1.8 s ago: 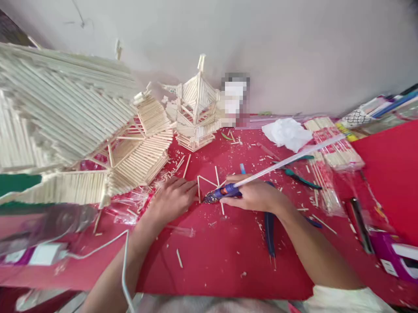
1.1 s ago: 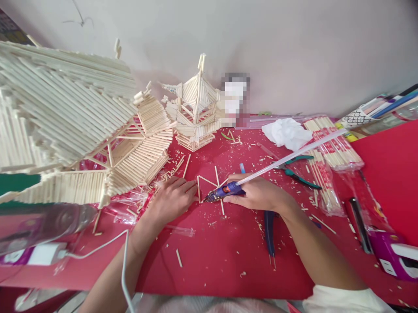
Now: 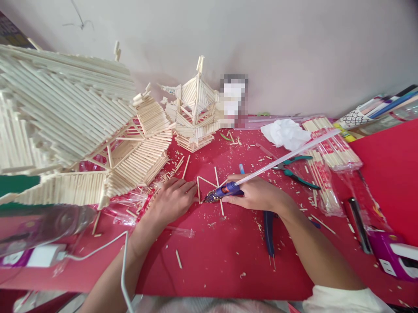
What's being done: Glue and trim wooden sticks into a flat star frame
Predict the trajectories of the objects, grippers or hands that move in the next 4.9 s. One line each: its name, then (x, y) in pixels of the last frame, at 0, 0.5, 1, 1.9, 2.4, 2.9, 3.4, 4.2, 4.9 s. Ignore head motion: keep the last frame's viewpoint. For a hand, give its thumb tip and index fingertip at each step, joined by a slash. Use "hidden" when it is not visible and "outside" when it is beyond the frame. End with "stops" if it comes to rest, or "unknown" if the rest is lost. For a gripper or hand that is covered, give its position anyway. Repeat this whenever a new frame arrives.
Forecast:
blue hot glue gun: (225, 190) (224, 191) (244, 178) (247, 174) (264, 157) (257, 151) stops
thin wooden stick: (186, 167) (186, 167) (186, 167) (186, 167) (186, 167) (186, 167) (189, 164) (191, 165) (195, 167)
left hand: (198, 196)/(197, 190) (196, 195)/(198, 188) (184, 189)/(195, 187) (201, 210)/(183, 222) (178, 175)/(178, 175) (177, 176)/(178, 174) (176, 173)/(178, 167) (180, 173)/(181, 168) (182, 176)/(186, 171)
right hand: (223, 198)/(228, 197) (223, 197)/(229, 197) (239, 188)/(239, 186) (254, 183)/(261, 185) (268, 171)/(276, 178) (258, 163)/(265, 162) (233, 176)/(219, 172) (226, 185)/(213, 182) (228, 189)/(215, 189)

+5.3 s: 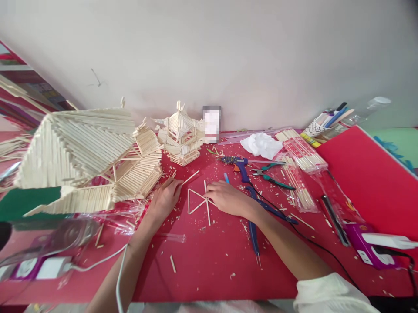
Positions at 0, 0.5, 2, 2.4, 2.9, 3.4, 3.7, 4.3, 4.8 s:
thin wooden stick: (189, 178) (199, 183) (197, 185) stops
left hand: (179, 186)/(182, 183) (188, 185)/(193, 184) (182, 192)/(193, 187) stops
right hand: (212, 198)/(207, 202) (211, 190)/(203, 193) (214, 179)/(206, 180) (214, 179)/(206, 181) stops

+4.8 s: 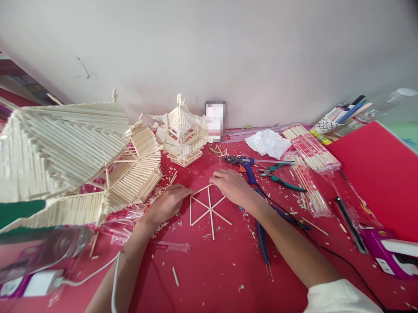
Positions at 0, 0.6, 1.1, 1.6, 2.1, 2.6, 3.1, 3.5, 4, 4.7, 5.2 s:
light blue pen: hidden (236, 194) (236, 195) (231, 168) (226, 171) (226, 171) (223, 177) (220, 183) (224, 179) stops
small translucent blue pen cap: hidden hidden (230, 177) (226, 164) (223, 169) (222, 168) (228, 173) hidden hidden hidden hidden
right hand: (220, 183)/(212, 185) (230, 172)/(227, 175) (230, 184)/(235, 185) (228, 169)/(228, 170) (227, 173)/(225, 173) (223, 171)/(226, 167) (241, 179)/(228, 166) (216, 174)/(208, 173) (211, 184)/(209, 184) (213, 184)/(214, 186) (213, 184)/(213, 186)

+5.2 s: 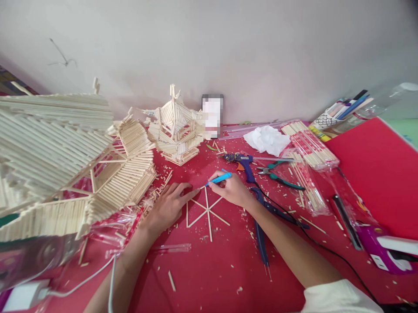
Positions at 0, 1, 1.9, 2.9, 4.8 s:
left hand: (174, 201)/(199, 191) (176, 202)/(199, 191) (172, 200)/(196, 183) (174, 199)/(195, 190) (176, 197)/(194, 188)
right hand: (210, 184)/(210, 185) (210, 184)/(210, 185) (213, 185)/(203, 184) (217, 185)/(205, 185) (222, 204)/(213, 203)

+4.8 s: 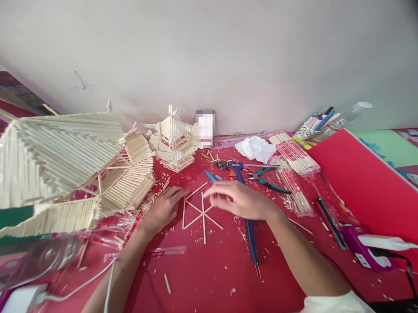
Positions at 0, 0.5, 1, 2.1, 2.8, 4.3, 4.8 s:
light blue pen: (211, 177) (211, 177) (211, 177) (214, 180) (213, 173) (205, 187) (203, 192)
small translucent blue pen cap: (218, 177) (218, 177) (218, 177) hidden hidden (182, 189) (187, 193)
left hand: (174, 202)/(191, 193) (175, 200)/(189, 192) (176, 199)/(189, 193) (176, 198)/(188, 192) (177, 198)/(189, 192) (181, 193)/(182, 188) (184, 194)/(182, 192)
right hand: (212, 203)/(205, 204) outside (258, 215)/(236, 213) (220, 178)/(218, 177) (224, 182)/(218, 176) (207, 192)/(200, 190) (207, 197)/(200, 199)

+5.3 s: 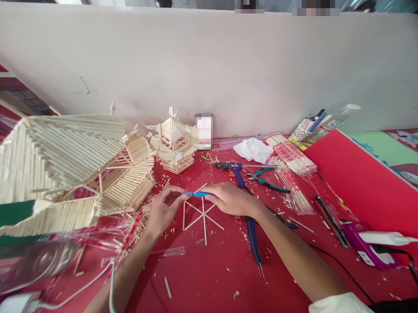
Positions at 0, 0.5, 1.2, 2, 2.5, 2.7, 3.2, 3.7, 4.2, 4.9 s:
thin wooden stick: (198, 190) (198, 190) (198, 190) (199, 189) (198, 185) (196, 185) (195, 182) (194, 183) (194, 183) hidden
light blue pen: (200, 195) (198, 199) (216, 175) stops
small translucent blue pen cap: (188, 194) (189, 198) (206, 169) stops
dark blue stick cutter: (251, 224) (251, 224) (251, 224) (261, 218) (243, 199) (240, 199) (220, 195) (205, 190) stops
left hand: (187, 195)/(185, 193) (189, 199)/(188, 197) (186, 196)/(187, 191) (194, 191)/(192, 190) (192, 189)/(192, 191) (192, 190)/(193, 189) (194, 188)/(193, 191) (193, 189)/(194, 191) (193, 189)/(194, 190) (191, 191)/(198, 177)
right hand: (205, 196)/(196, 196) (204, 200)/(193, 201) (235, 178)/(231, 171) (250, 203)/(241, 195) (224, 188)/(225, 196) (222, 189)/(224, 195) (213, 194)/(215, 198) (207, 191)/(209, 200) (206, 192)/(210, 200) (207, 193)/(207, 197)

